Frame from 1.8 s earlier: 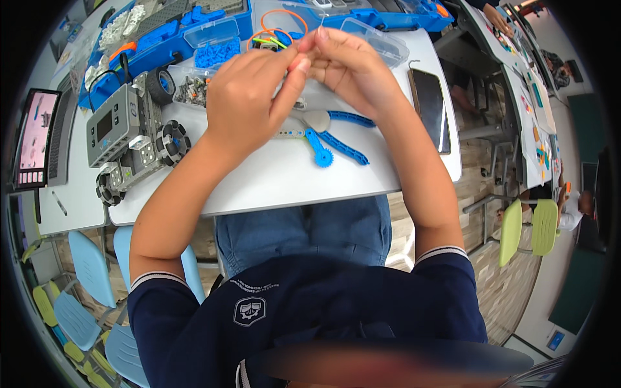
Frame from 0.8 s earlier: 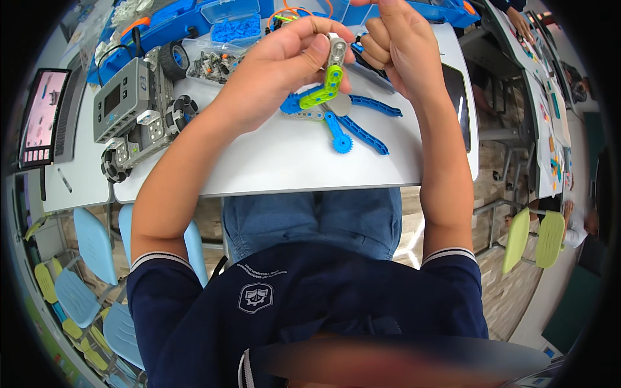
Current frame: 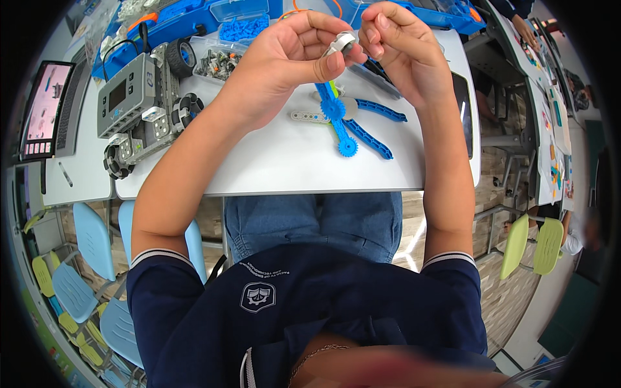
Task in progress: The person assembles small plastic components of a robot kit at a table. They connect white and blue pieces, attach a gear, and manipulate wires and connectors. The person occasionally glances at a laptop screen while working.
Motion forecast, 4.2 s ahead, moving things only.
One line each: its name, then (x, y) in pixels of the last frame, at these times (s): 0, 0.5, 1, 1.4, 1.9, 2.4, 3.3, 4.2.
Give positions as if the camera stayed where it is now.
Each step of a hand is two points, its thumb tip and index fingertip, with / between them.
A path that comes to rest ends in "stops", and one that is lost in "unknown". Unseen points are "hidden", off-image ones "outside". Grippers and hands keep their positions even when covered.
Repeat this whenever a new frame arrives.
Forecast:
green, blue and gray gear arm with white tip: (329, 85) (330, 55) (325, 48) (326, 57) hidden hidden (282, 94) (282, 94)
green, blue and gray gear arm: (334, 124) (334, 124) (334, 124) (334, 124) (334, 124) (364, 97) (300, 28) (312, 33)
small white connector: (339, 88) (339, 88) (339, 88) (339, 88) hidden hidden (385, 1) (383, 14)
left hand: (346, 59)/(349, 30) (342, 77)/(342, 40) (345, 67)/(351, 34) (321, 73)/(331, 46) (339, 120)/(352, 100) (350, 113)/(362, 91) (321, 15)/(323, 15) (324, 16)/(348, 34)
right hand: (378, 22)/(362, 15) (384, 17)/(364, 14) (378, 18)/(362, 11) (355, 65)/(353, 57) (342, 83)/(341, 71) (359, 49)/(354, 40) (400, 9)/outside (401, 21)/(390, 0)

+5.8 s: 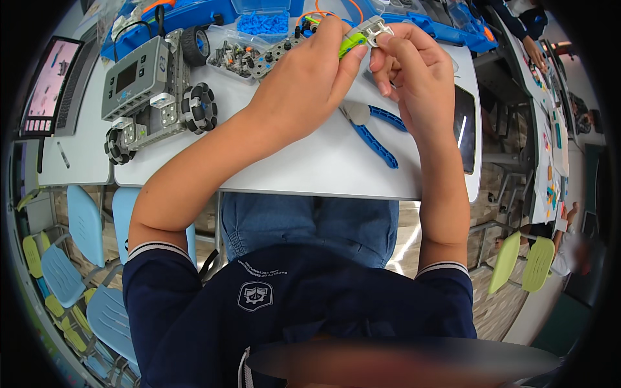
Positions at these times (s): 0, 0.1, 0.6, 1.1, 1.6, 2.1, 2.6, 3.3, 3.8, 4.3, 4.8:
green, blue and gray gear arm: (350, 43) (350, 40) (360, 41) (361, 45) (369, 58) (350, 46) (338, 83) (322, 87) stops
small white connector: (378, 33) (378, 30) (373, 36) (372, 40) (379, 51) (386, 39) (371, 64) (353, 78) stops
left hand: (361, 57)/(341, 41) (363, 56)/(341, 39) (359, 60)/(343, 45) (357, 63)/(352, 38) (360, 74)/(362, 48) (372, 55)/(369, 59) (336, 20)/(334, 22) (76, 42)/(84, 21) (79, 110)/(70, 110) (95, 66)/(81, 74) (97, 64)/(83, 75)
right hand: (382, 38)/(372, 37) (380, 34)/(370, 34) (382, 37)/(367, 42) (381, 39)/(366, 46) (389, 47)/(381, 58) (395, 38)/(372, 18) (361, 75)/(359, 61) (364, 45)/(367, 40) (365, 42)/(366, 39) (365, 45)/(367, 41) (365, 50)/(365, 44)

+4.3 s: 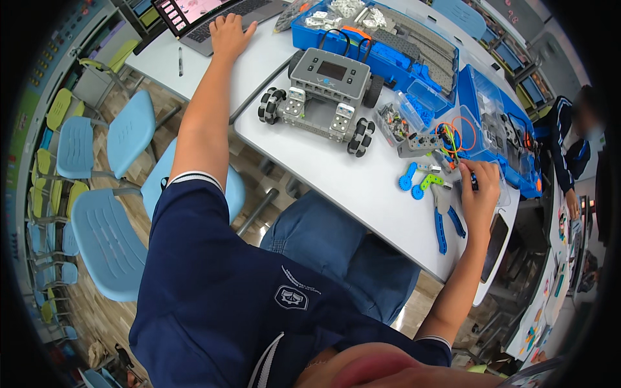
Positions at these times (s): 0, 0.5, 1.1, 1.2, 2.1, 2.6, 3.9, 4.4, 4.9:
green, blue and gray gear arm: (429, 180) (429, 180) (429, 180) (429, 180) (425, 177) (451, 162) (491, 165) (480, 185) (462, 197)
gray perforated motor block: (420, 145) (420, 145) (420, 145) (420, 145) (420, 145) (420, 145) (433, 149) (425, 207) (424, 201)
left hand: (255, 24)/(238, 19) (255, 24)/(236, 21) (335, 68)/(340, 62) (375, 125)/(375, 120) (351, 135)/(347, 127) (401, 185)/(400, 169) (428, 163)/(424, 139) (413, 216)/(424, 196) (414, 210)/(421, 186)
right hand: (463, 166)/(465, 164) (462, 169)/(464, 165) (456, 173)/(460, 166) (460, 170)/(463, 165) (433, 179)/(435, 169) (454, 166)/(456, 152) (483, 156)/(488, 148) (472, 187)/(472, 173) (448, 205)/(446, 192)

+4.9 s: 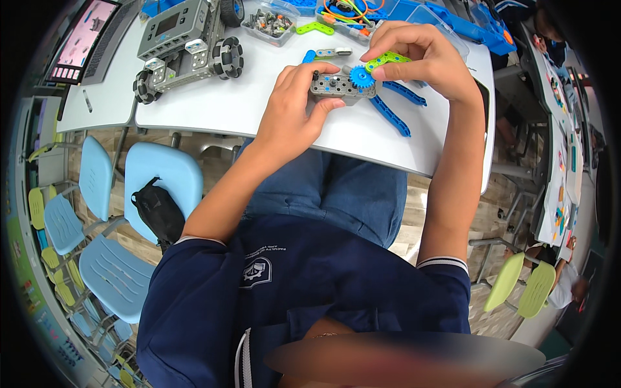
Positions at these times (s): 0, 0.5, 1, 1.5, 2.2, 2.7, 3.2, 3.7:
green, blue and gray gear arm: (385, 59) (384, 62) (386, 67) (382, 66) (382, 74) (382, 76) stops
gray perforated motor block: (342, 85) (341, 89) (341, 91) (341, 90) (339, 96) (340, 99) (341, 103) (342, 97)
left hand: (339, 101)/(331, 70) (335, 101)/(329, 62) (336, 104)/(335, 63) (333, 103)/(331, 70) (325, 102)/(333, 78) (325, 107)/(334, 81) (327, 108)/(336, 85) (329, 105)/(340, 80)
right hand: (380, 78)/(369, 64) (376, 81)/(363, 68) (381, 89)/(370, 73) (377, 89)/(363, 74) (376, 104)/(363, 85) (375, 106)/(361, 87) (377, 112)/(362, 92) (376, 107)/(362, 92)

